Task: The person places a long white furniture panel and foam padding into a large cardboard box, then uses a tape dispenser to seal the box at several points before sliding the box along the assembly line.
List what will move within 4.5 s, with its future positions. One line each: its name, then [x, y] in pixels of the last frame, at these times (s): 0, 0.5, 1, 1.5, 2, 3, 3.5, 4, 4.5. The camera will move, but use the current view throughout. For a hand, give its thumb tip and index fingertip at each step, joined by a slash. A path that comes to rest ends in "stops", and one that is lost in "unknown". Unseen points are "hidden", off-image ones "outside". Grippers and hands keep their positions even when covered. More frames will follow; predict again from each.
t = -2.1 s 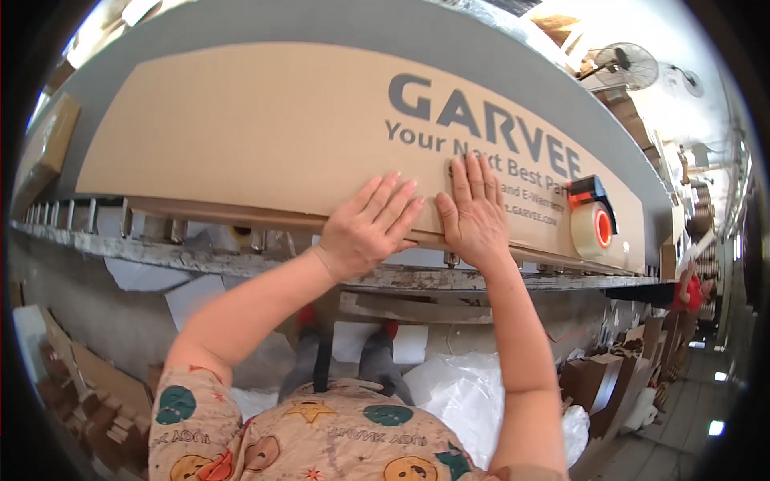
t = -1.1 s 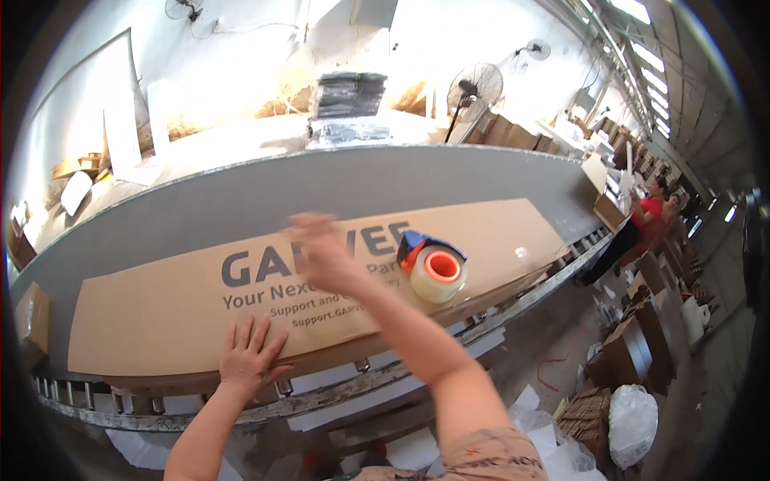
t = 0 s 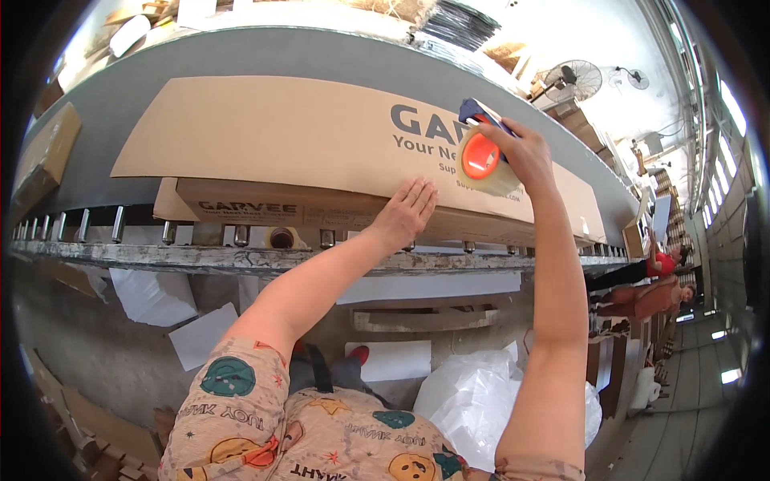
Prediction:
blue and orange tape dispenser: [486, 150] [435, 262] [423, 276] [202, 112] [240, 257] [328, 279] [236, 191] [228, 190] [502, 228]
left hand: [421, 215]/[435, 191] [418, 217]/[425, 197] [337, 213]/[350, 169] [233, 201]/[230, 172] [251, 197]/[262, 160] [276, 235]/[303, 251] [131, 180]/[129, 183] [152, 149]/[119, 167] [203, 167]/[175, 168]
right hand: [491, 139]/[503, 138] [425, 245]/[437, 239] [428, 269]/[423, 253] [216, 107]/[253, 111] [233, 239]/[255, 234] [358, 304]/[331, 261] [271, 217]/[238, 176] [240, 220]/[232, 198] [509, 250]/[502, 223]

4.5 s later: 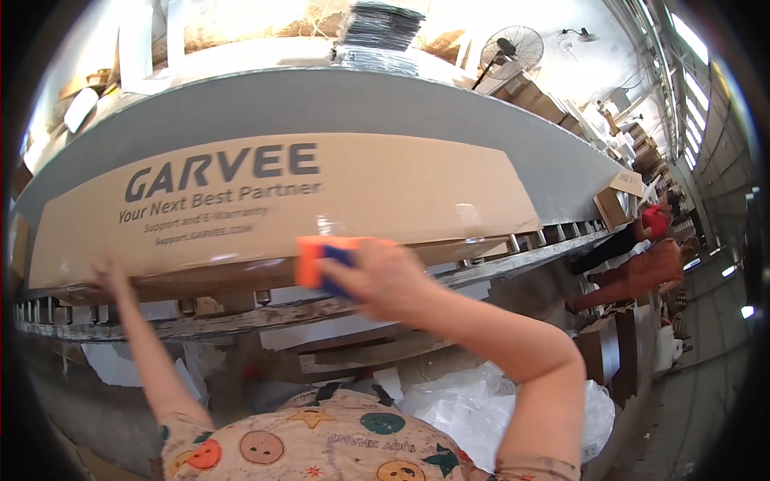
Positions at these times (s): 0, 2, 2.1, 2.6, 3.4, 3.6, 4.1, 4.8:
long GARVEE cardboard box: [259, 210] [121, 215] [116, 214] [149, 207] [140, 422] [113, 399] [73, 332] [75, 318]
blue and orange tape dispenser: [331, 265] [133, 201] stops
left hand: [84, 263]/[68, 269] [80, 228]/[64, 251] [75, 228]/[59, 249] [202, 365]/[172, 334] [254, 454]/[243, 446] [258, 456]/[241, 446] [231, 451]/[215, 441] [160, 393]/[147, 385]
right hand: [343, 295]/[308, 266] [356, 153]/[363, 152] [347, 159]/[354, 157] [335, 204]/[354, 213] [308, 404]/[265, 404] [309, 404]/[266, 399] [275, 403]/[242, 396] [250, 389]/[245, 385]

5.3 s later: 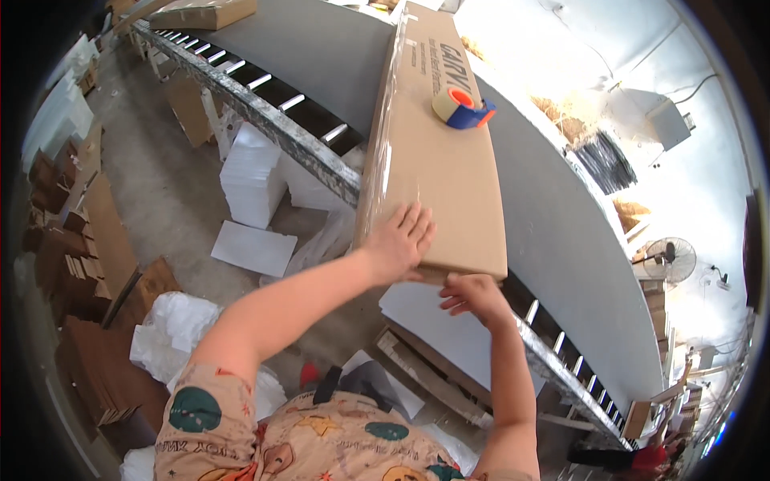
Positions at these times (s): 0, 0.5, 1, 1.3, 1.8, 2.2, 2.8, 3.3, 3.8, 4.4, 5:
long GARVEE cardboard box: [433, 126] [412, 99] [416, 105] [408, 113] [402, 104] [406, 104] [415, 107] [394, 97] [369, 70] [385, 75] [395, 104]
blue and orange tape dispenser: [461, 109] [461, 109] [473, 176] [467, 297] [387, 314] [379, 295] [477, 247] [416, 258] [261, 175] [248, 270] [440, 220]
left hand: [416, 275]/[429, 225] [398, 282]/[409, 233] [398, 261]/[413, 223] [400, 250]/[414, 211] [380, 244]/[394, 196] [391, 247]/[430, 212] [421, 238]/[443, 214] [394, 217]/[418, 217] [322, 205]/[348, 206] [395, 234]/[423, 230] [387, 206]/[413, 191]
right hand: [464, 270]/[454, 273] [457, 137]/[457, 160] [482, 179]/[485, 192] [493, 292]/[486, 280] [386, 306]/[416, 288] [377, 284]/[389, 277] [488, 233]/[474, 240] [439, 271]/[424, 269] [261, 170]/[282, 181] [260, 272]/[276, 275] [458, 210]/[441, 211]

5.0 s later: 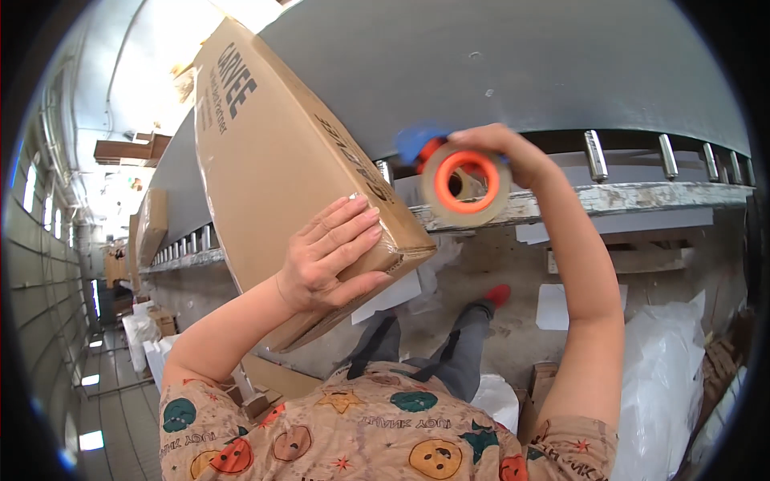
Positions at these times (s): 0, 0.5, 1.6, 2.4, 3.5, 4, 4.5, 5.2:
long GARVEE cardboard box: [271, 138] [249, 173] [231, 142] [229, 165] [209, 134] [313, 100] [256, 122] [179, 165]
blue and orange tape dispenser: [457, 178] [392, 326] [396, 367] [192, 179] [183, 169] [183, 169] [183, 169] [151, 164]
left hand: [376, 271]/[375, 228] [387, 250]/[385, 218] [409, 251]/[403, 224] [234, 297]/[236, 295] [208, 134]/[206, 127] unknown
right hand: [460, 149]/[448, 164] [401, 338]/[420, 298] [404, 369]/[412, 350] [203, 135]/[219, 124] [220, 254]/[225, 250] [228, 240]/[241, 233] [263, 53]/[289, 27] [184, 138]/[191, 128]

